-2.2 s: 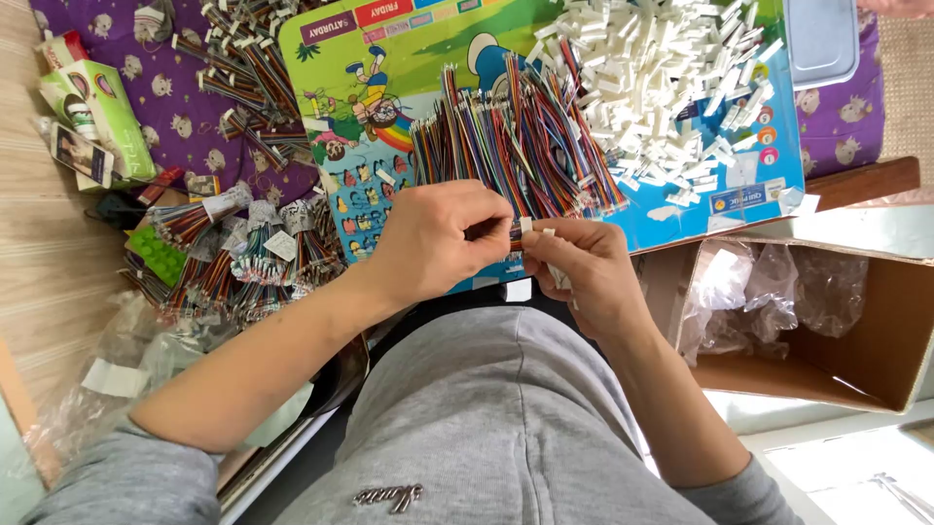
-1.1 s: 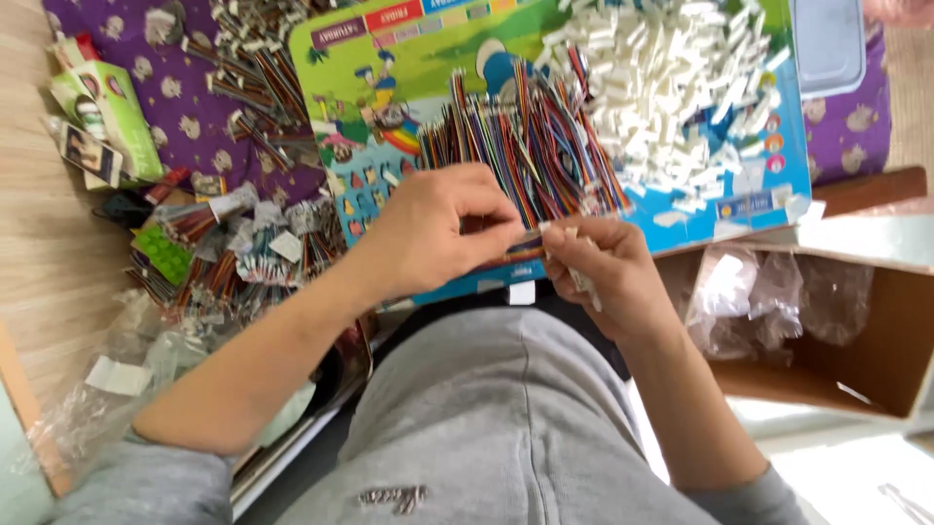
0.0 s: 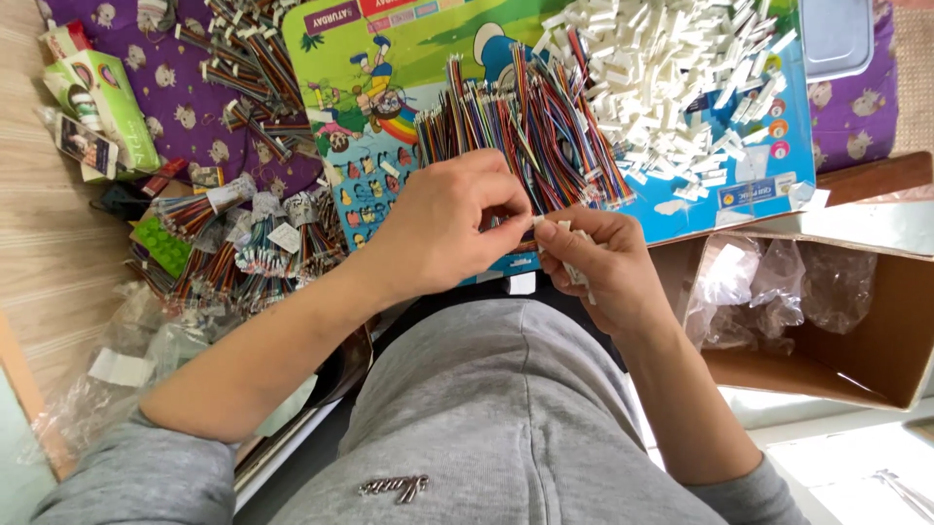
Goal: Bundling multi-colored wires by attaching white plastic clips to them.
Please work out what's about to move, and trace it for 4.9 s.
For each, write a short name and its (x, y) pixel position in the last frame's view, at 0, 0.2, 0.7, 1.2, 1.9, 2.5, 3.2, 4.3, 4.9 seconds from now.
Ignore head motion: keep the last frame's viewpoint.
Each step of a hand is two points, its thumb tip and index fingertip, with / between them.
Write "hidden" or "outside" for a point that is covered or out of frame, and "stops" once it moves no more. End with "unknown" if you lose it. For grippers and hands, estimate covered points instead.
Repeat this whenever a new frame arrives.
multi-colored ribbon wire: (496, 233) (480, 253) (459, 191) (367, 66) stops
multi-colored ribbon wire: hidden hidden hidden hidden hidden hidden (451, 170) (475, 178) (474, 177)
handful of white plastic clips: (575, 268) (580, 270) (578, 255) (617, 238) (580, 252) (534, 248) (507, 257) (544, 292) (545, 295)
left hand: (524, 219)/(521, 227) (518, 219)/(517, 227) (442, 206)/(447, 204) (398, 187)/(401, 154) (541, 127)/(539, 128) (457, 201)/(447, 182) (446, 191)/(441, 176) (519, 251)/(524, 226) (517, 200)/(528, 205)
right hand: (541, 226)/(534, 235) (542, 224)/(535, 232) (556, 200)/(537, 211) (634, 192)/(610, 194) (568, 198)/(560, 227) (524, 203)/(514, 207) (482, 211)/(469, 221) (514, 253)/(509, 254) (515, 255)/(512, 264)

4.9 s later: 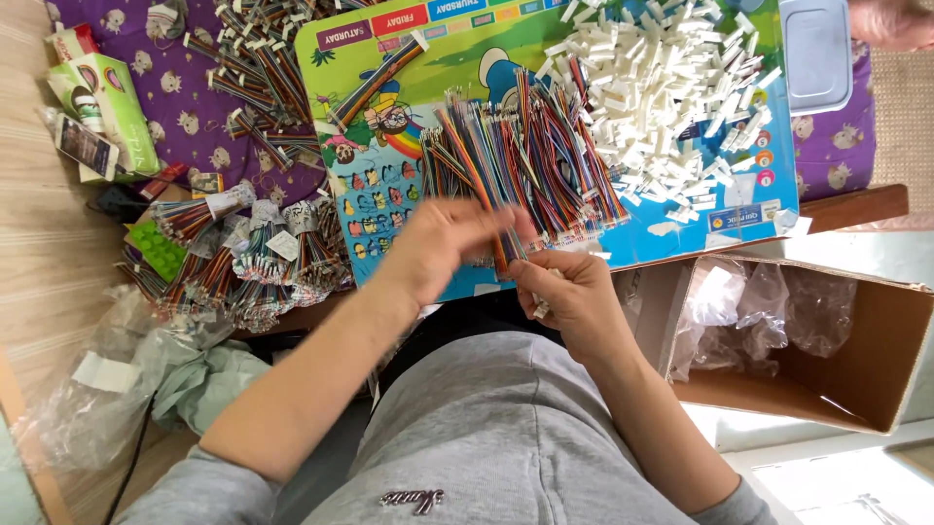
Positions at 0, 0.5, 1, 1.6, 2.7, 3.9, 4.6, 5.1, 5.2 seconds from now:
multi-colored ribbon wire: (476, 190) (473, 297) (467, 293) (478, 303) (531, 241) (480, 267) (523, 251) stops
handful of white plastic clips: (540, 305) (571, 267) (569, 275) (570, 276) (575, 283) (593, 292) (583, 277) stops
left hand: (517, 212)/(527, 218) (551, 244)/(543, 250) (533, 254)/(534, 251) (543, 262)/(535, 270) (537, 255)/(542, 257) (525, 276)/(528, 279) (527, 267)/(530, 279) (522, 261)/(515, 287) (527, 261)/(520, 289)
right hand: (512, 266)/(509, 274) (540, 207)/(531, 225) (546, 227)/(538, 235) (543, 231)/(541, 237) (538, 255)/(530, 237) (549, 265)/(543, 249) (539, 262)/(543, 252) stops

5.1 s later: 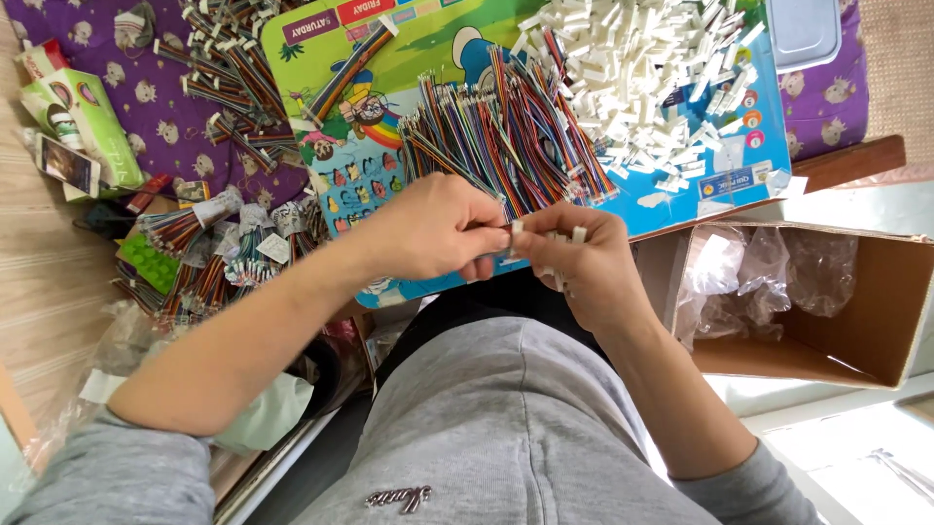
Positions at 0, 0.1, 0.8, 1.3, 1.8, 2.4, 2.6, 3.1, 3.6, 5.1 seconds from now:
multi-colored ribbon wire: (489, 233) (492, 231) (411, 65) (380, 66) stops
multi-colored ribbon wire: hidden hidden hidden (495, 204) (479, 154) (475, 156) (496, 148) (485, 191) (481, 281) (477, 273)
handful of white plastic clips: (562, 258) (566, 257) (586, 231) (552, 252) (577, 251) (561, 273) (561, 280) (571, 288) (580, 253) (579, 277)
left hand: (507, 242)/(501, 270) (511, 242)/(506, 271) (424, 70)/(435, 64) (488, 201)/(506, 201) (513, 215)/(483, 214) (529, 210)/(535, 189) (532, 217)/(541, 203) (475, 122)/(493, 114) (538, 231)/(541, 228) (537, 256)/(540, 256)
right hand: (515, 243)/(519, 233) (520, 238)/(523, 229) (561, 181)/(572, 192) (520, 203)/(517, 228) (550, 202)/(549, 206) (520, 243)/(522, 250) (519, 240)/(525, 253) (523, 274)/(511, 274) (541, 198)/(537, 212) (544, 257)/(542, 239)

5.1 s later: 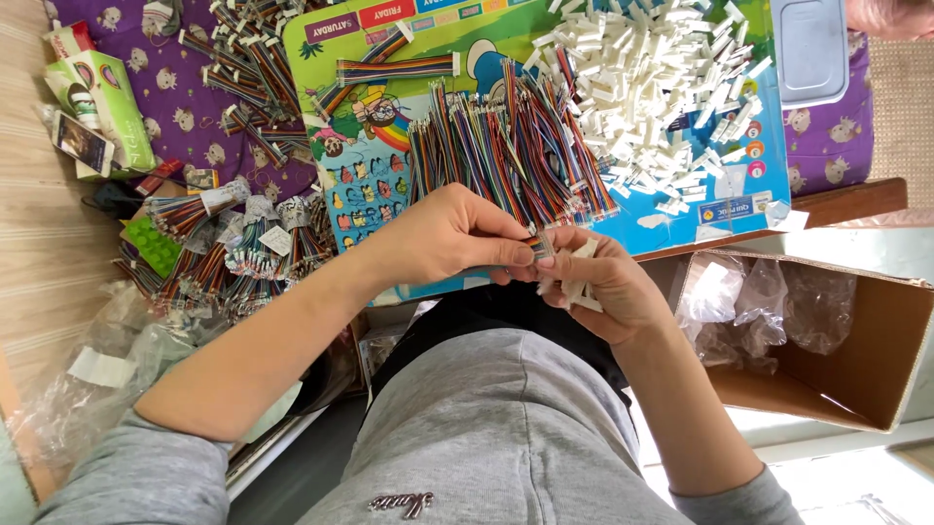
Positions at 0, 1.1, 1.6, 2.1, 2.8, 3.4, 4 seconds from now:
multi-colored ribbon wire: (474, 273) (440, 253) (442, 261) (510, 264) (506, 229) (421, 85) (421, 85)
handful of white plastic clips: (575, 286) (594, 265) (592, 268) (582, 264) (581, 262) (571, 264) (562, 267)
left hand: (534, 258)/(537, 259) (515, 260)/(521, 264) (515, 264)/(518, 271) (509, 263)/(511, 284) (527, 241)/(509, 266) (508, 236)/(525, 194) (536, 209)/(557, 201)
right hand: (542, 263)/(541, 245) (543, 258)/(541, 238) (538, 255)/(542, 246) (532, 256)/(539, 249) (538, 235)/(541, 228) (557, 213)/(557, 226) (537, 207)/(536, 242)

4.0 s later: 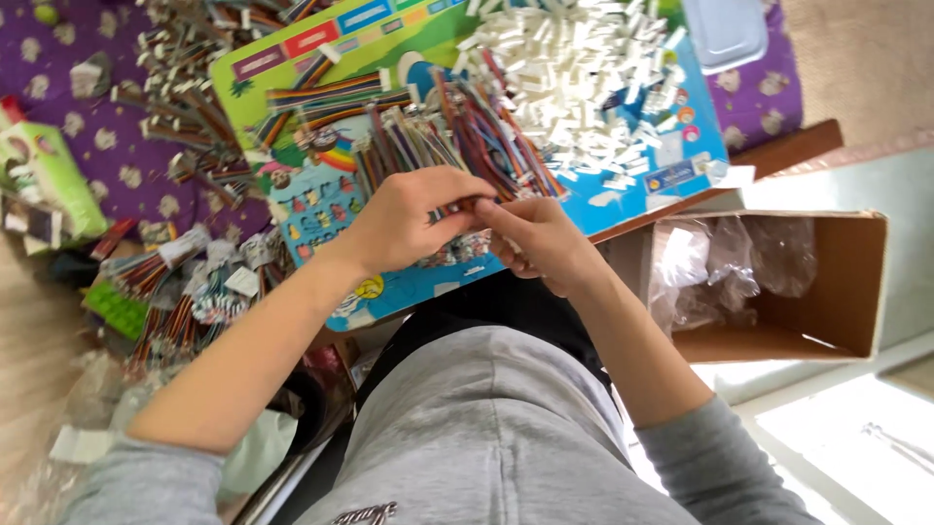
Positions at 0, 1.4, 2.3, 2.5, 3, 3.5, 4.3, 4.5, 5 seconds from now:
multi-colored ribbon wire: (455, 209) (449, 197) (447, 279) (441, 277) (435, 277) (432, 276) (434, 279) (423, 269) (429, 279)
handful of white plastic clips: (518, 258) hidden (539, 241) (537, 235) (541, 243) (533, 244) (528, 253) (535, 235) (534, 265)
left hand: (479, 207)/(497, 196) (427, 116)/(444, 114) (492, 232)/(493, 229) (491, 231)/(490, 231) (486, 228)/(488, 230) (481, 228)/(483, 227) (492, 233)/(496, 234) (476, 229)/(480, 228) (485, 250)/(490, 246)
right hand: (484, 205)/(490, 239) (483, 272)/(501, 298) (502, 187)/(499, 217) (504, 169)/(493, 208) (516, 183)/(497, 207) (507, 182)/(488, 206) (501, 190)/(479, 202) (538, 204)/(492, 181) (502, 238)/(481, 205)

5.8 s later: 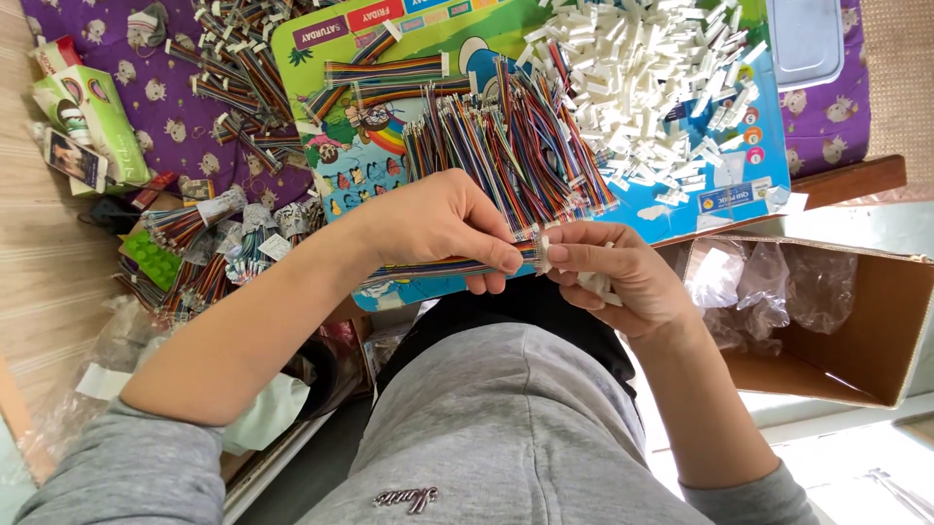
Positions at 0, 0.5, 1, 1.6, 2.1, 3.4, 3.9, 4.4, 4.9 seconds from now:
multi-colored ribbon wire: (445, 267) (453, 265) (454, 263) (452, 270) (454, 263) (504, 267) (508, 244) (433, 81) (394, 91)
handful of white plastic clips: (597, 283) (597, 282) (597, 278) (592, 273) (592, 268) (572, 257) (573, 270) (571, 250) (571, 250)
left hand: (516, 271)/(521, 269) (517, 267)/(521, 265) (514, 267)/(523, 267) (513, 268)/(522, 271) (514, 265)/(523, 265) (518, 256)/(509, 286) (523, 251)/(504, 276) (454, 101)/(458, 62) (527, 178)/(533, 176)
right hand: (557, 258)/(543, 240) (555, 257)/(542, 238) (551, 259)/(545, 242) (547, 256)/(545, 244) (540, 263)/(541, 251) (523, 263)/(526, 256) (530, 245)/(535, 239) (613, 212)/(617, 208) (615, 195)/(614, 204)

